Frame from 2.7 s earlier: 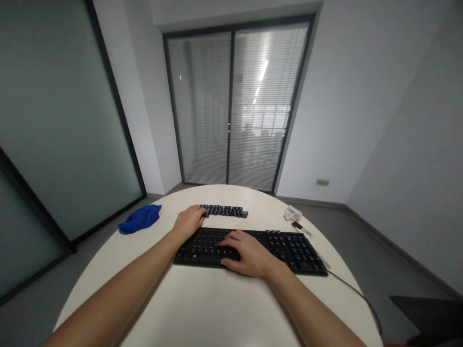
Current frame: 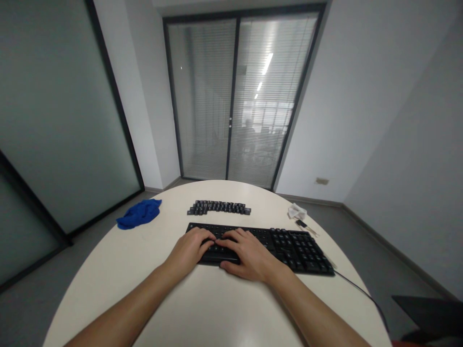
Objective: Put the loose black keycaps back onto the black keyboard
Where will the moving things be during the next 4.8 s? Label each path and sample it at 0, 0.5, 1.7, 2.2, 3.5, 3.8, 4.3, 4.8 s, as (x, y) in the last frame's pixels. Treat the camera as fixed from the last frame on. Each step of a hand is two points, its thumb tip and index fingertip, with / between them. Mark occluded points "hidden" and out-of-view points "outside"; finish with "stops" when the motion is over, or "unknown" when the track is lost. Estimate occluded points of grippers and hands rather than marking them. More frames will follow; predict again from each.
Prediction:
small black keycap: (202, 212) (202, 212) (202, 212) (202, 212) (208, 210) (209, 212) (207, 230) (211, 239)
left hand: (212, 241)/(216, 242) (211, 242)/(216, 239) (199, 262)/(207, 254) (207, 251)/(207, 251) (205, 213)/(211, 212) (208, 213)/(213, 212) (206, 231)/(211, 226) (209, 241)/(214, 238)

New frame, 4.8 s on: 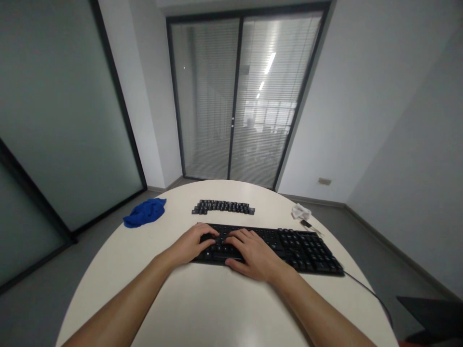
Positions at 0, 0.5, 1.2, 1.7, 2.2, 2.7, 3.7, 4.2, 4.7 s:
left hand: (215, 240)/(219, 237) (216, 242)/(222, 242) (216, 242)/(221, 237) (216, 241)/(222, 239) (213, 242)/(222, 229) (215, 250)/(219, 237) (217, 255)/(216, 246) (214, 250)/(214, 246) (213, 249)/(214, 248)

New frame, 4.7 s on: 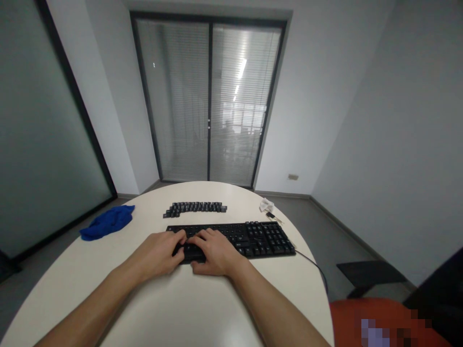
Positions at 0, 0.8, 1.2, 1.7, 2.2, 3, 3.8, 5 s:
small black keycap: (174, 215) (174, 215) (174, 215) (176, 214) (179, 212) (175, 231) (177, 238) (178, 238)
left hand: (181, 249)/(182, 247) (177, 233)/(180, 235) (169, 219)/(171, 216) (177, 217)/(183, 213) (179, 214)/(184, 213) (173, 234)/(179, 230) (175, 242)/(182, 237) (175, 243)/(182, 236)
right hand: (193, 266)/(188, 243) (193, 266)/(188, 244) (194, 265)/(188, 244) (194, 264)/(188, 243) (194, 264)/(188, 243) (187, 255)/(185, 242) (186, 248)/(182, 239) (185, 250)/(179, 239)

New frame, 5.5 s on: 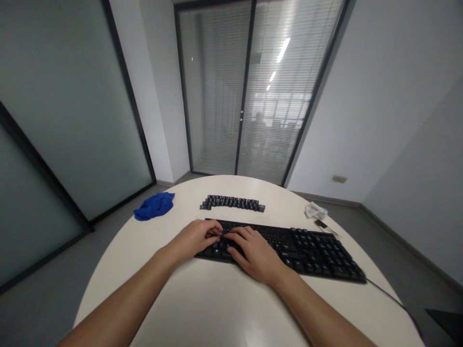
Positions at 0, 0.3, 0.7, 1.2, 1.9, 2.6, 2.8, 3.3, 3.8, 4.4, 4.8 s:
left hand: (218, 239)/(223, 234) (218, 239)/(223, 234) (218, 238)/(223, 232) (218, 238)/(222, 233) (216, 238)/(223, 234) (218, 238)/(223, 232) (216, 235)/(221, 231) (212, 235)/(220, 235) (215, 236)/(220, 237) (203, 215)/(206, 213) (205, 214)/(208, 210)
right hand: (230, 249)/(223, 238) (230, 249)/(224, 238) (231, 249)/(228, 234) (231, 249)/(228, 234) (230, 249)/(228, 236) (228, 249)/(220, 237) (229, 249)/(221, 237) (224, 262)/(220, 237) stops

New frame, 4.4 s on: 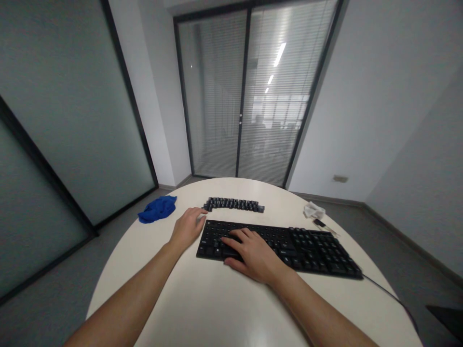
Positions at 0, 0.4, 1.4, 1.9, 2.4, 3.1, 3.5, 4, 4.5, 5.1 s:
small black keycap: (209, 209) (209, 209) (212, 207) (213, 221) (213, 231) (214, 235) (215, 235) (214, 234) hidden hidden
left hand: (204, 217)/(208, 215) (206, 216)/(209, 211) (211, 211)/(216, 209) (213, 223)/(216, 220) (213, 235)/(218, 228) (212, 238)/(219, 231) (213, 238)/(221, 233) (210, 234)/(218, 228) (208, 235)/(215, 236) (209, 236)/(213, 238)

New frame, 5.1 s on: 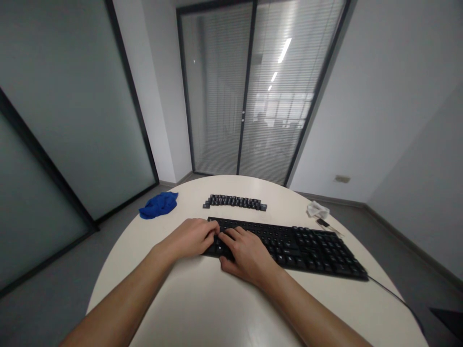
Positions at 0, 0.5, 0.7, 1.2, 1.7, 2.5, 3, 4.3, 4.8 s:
wide black keycap: (206, 206) (206, 206) (206, 206) (206, 206) (206, 206) (206, 206) (206, 206) (204, 211) (210, 227)
left hand: (211, 233)/(216, 236) (214, 236)/(218, 234) (214, 236)/(219, 233) (215, 235)/(220, 236) (214, 229)/(218, 229) (213, 229)/(218, 230) (202, 213)/(206, 202) (205, 213)/(207, 210) (211, 230)/(215, 228)

